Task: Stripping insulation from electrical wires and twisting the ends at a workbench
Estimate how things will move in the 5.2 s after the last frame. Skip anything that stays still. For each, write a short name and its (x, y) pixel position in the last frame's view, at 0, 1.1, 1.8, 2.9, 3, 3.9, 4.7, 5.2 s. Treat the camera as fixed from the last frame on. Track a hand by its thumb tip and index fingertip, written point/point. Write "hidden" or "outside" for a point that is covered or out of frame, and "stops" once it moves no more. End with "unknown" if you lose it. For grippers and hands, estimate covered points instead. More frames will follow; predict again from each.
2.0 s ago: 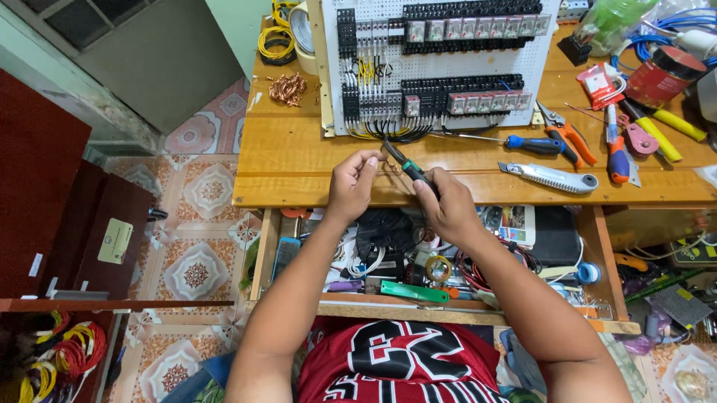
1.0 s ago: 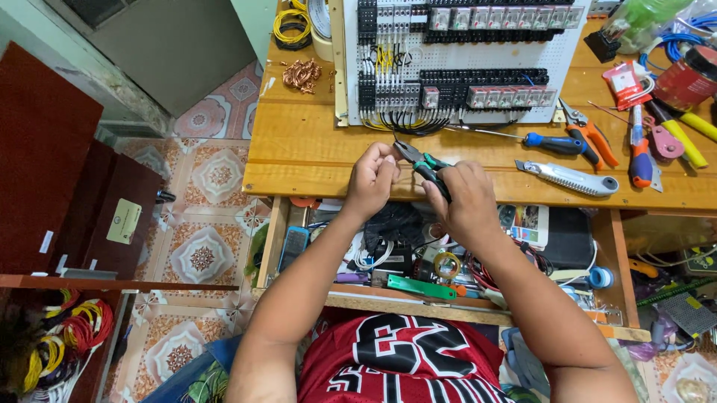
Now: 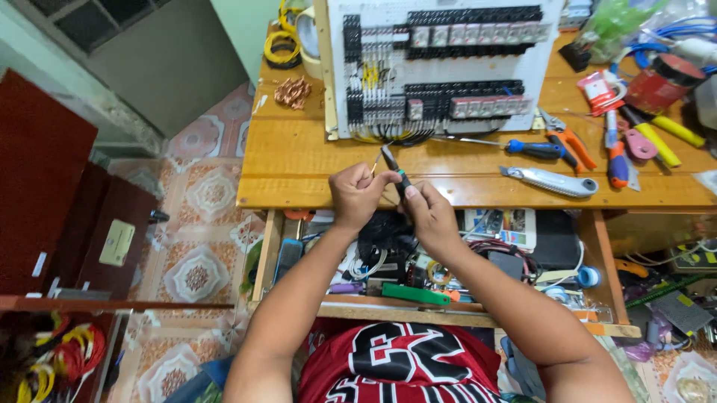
green and black pliers: (400, 176) (440, 157) (434, 161) (460, 193) stops
copper wire: (375, 167) (392, 176) (408, 189) (418, 187) (418, 189) (403, 187) (393, 154) (376, 139)
black wire insulation: hidden (414, 188) (413, 195) hidden hidden (420, 170) (407, 129) (391, 144)
left hand: (399, 171)/(360, 192) (371, 157)/(380, 160) (403, 179)/(411, 187) (413, 203)/(421, 204) (412, 208)/(419, 209) (410, 191)/(381, 205) (400, 160)/(371, 189) (368, 121)/(370, 132)
right hand: (409, 188)/(402, 203) (440, 173)/(453, 168) (427, 176)/(426, 161) (417, 200)/(429, 201) (416, 204)/(428, 206) (410, 174)/(411, 189) (413, 112)/(419, 130) (420, 98)/(406, 104)

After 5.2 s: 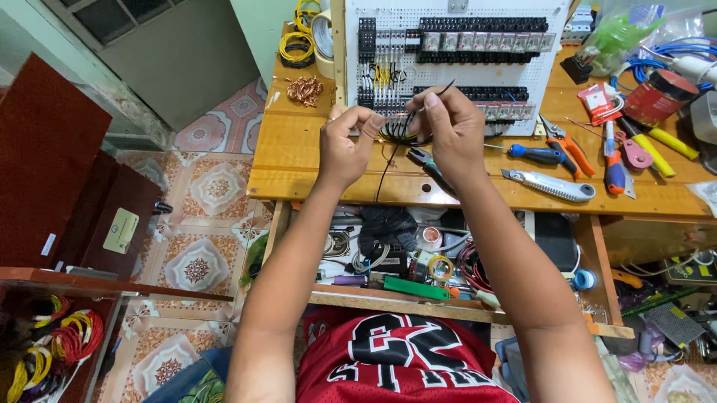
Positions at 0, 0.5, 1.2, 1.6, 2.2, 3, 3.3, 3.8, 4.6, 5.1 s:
copper wire: (387, 132) (396, 136) (394, 158) (382, 168) (373, 167) (366, 169) (361, 164) (361, 169) (346, 160) (337, 151)
black wire insulation: (401, 137) (390, 166) (387, 171) (371, 178) (370, 177) (386, 163) (372, 177) (368, 184) (375, 154) (460, 141)
left hand: (380, 115)/(381, 125) (395, 149)/(393, 130) (397, 147)/(401, 139) (389, 156)/(385, 155) (376, 143)/(370, 147) (365, 143)/(365, 147) (364, 140)/(363, 141) (366, 146)/(365, 142) (349, 133)/(347, 133) (339, 136)/(339, 134)
right hand: (430, 94)/(417, 100) (403, 133)/(399, 128) (420, 143)/(410, 152) (411, 142)/(401, 152) (394, 149)/(386, 165) (421, 132)/(411, 144) (399, 148)/(392, 163) (377, 173)/(371, 191) (389, 165)/(381, 163) (489, 163)/(489, 171)

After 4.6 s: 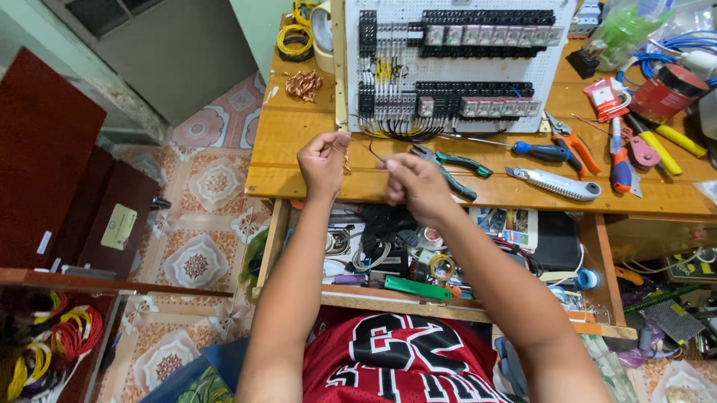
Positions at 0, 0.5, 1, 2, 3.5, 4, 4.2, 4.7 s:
copper wire: (346, 159) (336, 149) (371, 140) (390, 160) (381, 142) (430, 162) (430, 207) hidden
black wire insulation: (375, 152) (464, 139) (456, 135) (466, 108) (441, 136) (458, 128) (470, 129) (449, 179)
left hand: (349, 131)/(347, 131) (339, 134)/(339, 132) (369, 141)/(369, 143) (384, 156)/(384, 150) (371, 150)/(374, 151) (396, 191)/(398, 194) (422, 210)/(425, 211) (360, 157)/(374, 172)
right hand: (390, 164)/(382, 162) (494, 163)/(493, 171) (468, 151)/(471, 136) (454, 118)/(451, 120) (456, 134)/(468, 148) (466, 126)/(470, 135) (460, 135)/(465, 145) (437, 154)/(447, 169)

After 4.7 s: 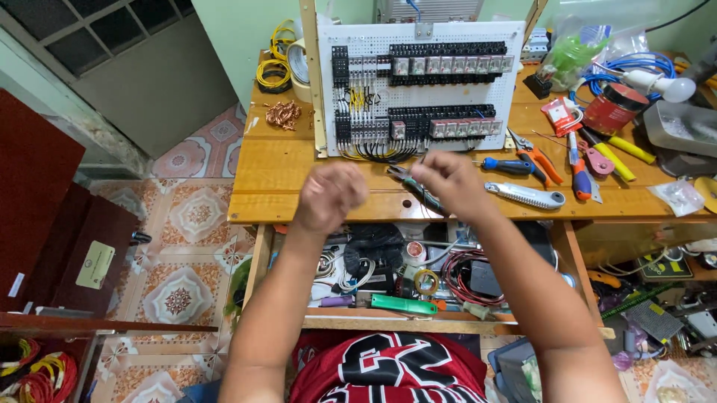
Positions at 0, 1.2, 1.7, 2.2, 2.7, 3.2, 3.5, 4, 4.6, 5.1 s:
copper wire: hidden (384, 127) (397, 161) (404, 185) (392, 171) (392, 192) (400, 188) (396, 184) (395, 188) (391, 188)
black wire insulation: (423, 193) (443, 154) (405, 193) (436, 157) (427, 151) (424, 160) (428, 172) (422, 178) (424, 166) (425, 165)
left hand: (338, 175)/(352, 189) (375, 137)/(387, 142) (388, 159)/(393, 159) (396, 182)/(404, 188) (385, 174)/(393, 171) (390, 185)/(391, 195) (400, 191)/(395, 177) (396, 188)/(394, 183) (397, 192)/(396, 189) (387, 185)/(395, 187)
right hand: (411, 169)/(421, 183) (421, 165)/(419, 168) (402, 193)/(403, 192) (418, 165)/(418, 167) (397, 186)/(400, 189) (406, 188)/(402, 189) (412, 181)/(411, 180) (403, 190)/(403, 186) (410, 182)/(409, 180) (410, 183)/(408, 184)

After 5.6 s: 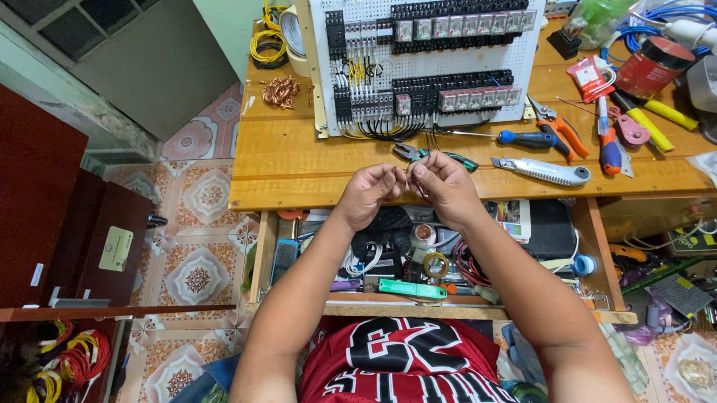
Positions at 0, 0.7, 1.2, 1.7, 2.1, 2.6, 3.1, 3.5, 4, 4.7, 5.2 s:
copper wire: (401, 176) (402, 171) (405, 171) (414, 187) (423, 187) (438, 193) (438, 245) (352, 164) (374, 176) (357, 148) (345, 172)
black wire insulation: (428, 147) (439, 137) (460, 123) (461, 122) (488, 105) (527, 88) (568, 79) (608, 69) hidden hidden hidden
left hand: (395, 173)/(401, 176) (400, 174)/(404, 181) (400, 176)/(405, 185) (414, 193)/(416, 196) (421, 202)/(420, 204) (431, 213)/(429, 224) (426, 246)/(424, 268) (351, 174)/(358, 190) (364, 182)/(366, 180) (346, 171)/(349, 183) (340, 170)/(344, 172)
right hand: (415, 164)/(415, 167) (428, 152)/(431, 156) (441, 134)/(443, 137) (447, 133)/(448, 136) (473, 118)/(477, 125) (505, 98)/(515, 98) (603, 73)/(599, 73) (656, 16)/(655, 35) (299, 90)/(305, 99) (208, 122)/(195, 106) (277, 143)/(295, 151)

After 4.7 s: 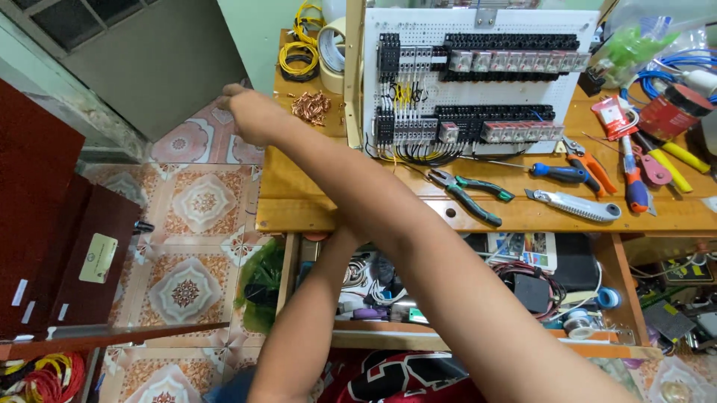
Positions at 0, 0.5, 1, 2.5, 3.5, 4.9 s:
copper wire: (401, 167) (394, 192) (391, 190) (418, 193) (434, 215) (430, 200)
left hand: (387, 190)/(390, 202) (389, 189)/(393, 192) (385, 194)/(390, 193) (408, 197)/(396, 184) (414, 206)/(410, 200) (421, 197)/(415, 195)
right hand: (237, 128)/(225, 110) (337, 160)/(345, 167) (417, 195)/(421, 188) (475, 202)/(474, 194) (460, 232)/(463, 232) (447, 225)/(447, 225)

